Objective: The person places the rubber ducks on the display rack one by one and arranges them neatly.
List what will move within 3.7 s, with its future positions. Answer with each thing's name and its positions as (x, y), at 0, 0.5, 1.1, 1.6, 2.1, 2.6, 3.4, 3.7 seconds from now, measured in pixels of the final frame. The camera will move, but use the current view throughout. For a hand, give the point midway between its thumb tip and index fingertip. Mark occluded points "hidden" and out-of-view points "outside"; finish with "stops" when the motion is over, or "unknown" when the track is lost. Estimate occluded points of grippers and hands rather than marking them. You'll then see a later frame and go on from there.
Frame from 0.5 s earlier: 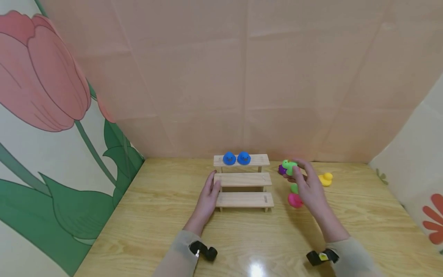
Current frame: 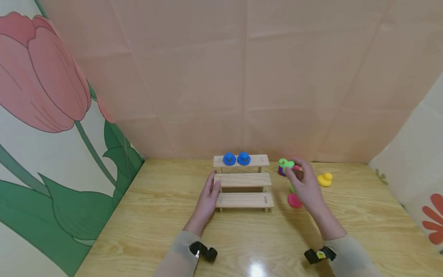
green rubber duck: (286, 165) (281, 162) (268, 158) (261, 158) stops
right hand: (296, 164) (289, 164) (278, 160) (271, 160) stops

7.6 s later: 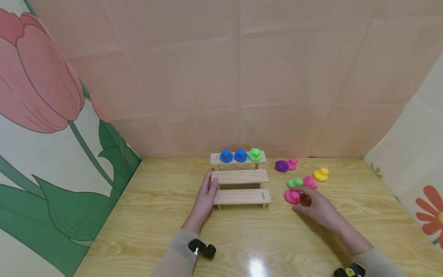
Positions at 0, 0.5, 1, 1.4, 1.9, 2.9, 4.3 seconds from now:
pink rubber duck: (293, 196) (292, 199) (291, 195) (289, 188) (282, 183) (245, 177) (226, 176)
right hand: (300, 198) (298, 199) (298, 195) (295, 188) (289, 183) (253, 178) (232, 177)

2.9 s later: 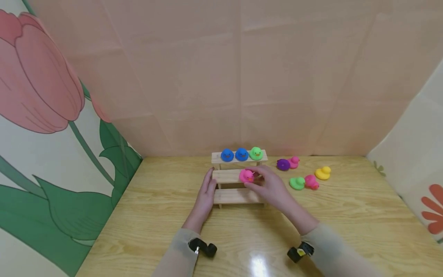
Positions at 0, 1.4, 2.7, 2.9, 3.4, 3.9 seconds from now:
pink rubber duck: (246, 176) (227, 176) stops
right hand: (254, 177) (233, 176) (233, 175) (234, 175) (244, 177) (271, 174)

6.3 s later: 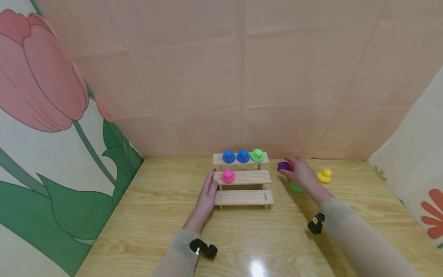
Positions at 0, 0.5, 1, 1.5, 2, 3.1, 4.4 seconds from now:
purple rubber duck: (284, 166) (284, 166) (284, 166) (285, 167) (287, 167) (281, 172) (248, 175)
right hand: (290, 164) (289, 165) (290, 167) (292, 170) (293, 168) (288, 174) (255, 176)

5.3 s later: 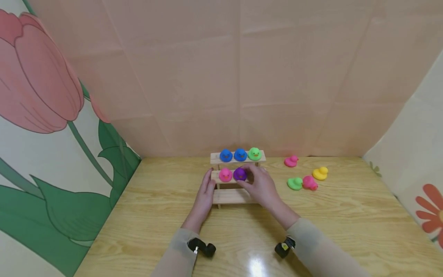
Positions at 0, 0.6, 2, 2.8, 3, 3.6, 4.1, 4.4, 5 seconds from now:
right hand: (247, 176) (248, 176) (262, 175) (287, 168) (294, 163) (301, 158) (302, 157) (300, 157) (299, 159)

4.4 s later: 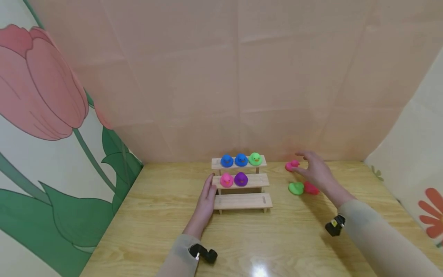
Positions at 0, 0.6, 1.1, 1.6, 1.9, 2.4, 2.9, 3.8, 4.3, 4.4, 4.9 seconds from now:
pink rubber duck: (292, 165) (292, 165) (292, 165) (293, 166) (293, 166) (290, 169) (289, 172) (288, 167) (283, 170) (282, 171) (274, 176)
right hand: (301, 161) (299, 163) (298, 164) (297, 165) (298, 165) (299, 170) (298, 173) (298, 168) (292, 171) (290, 172) (282, 178)

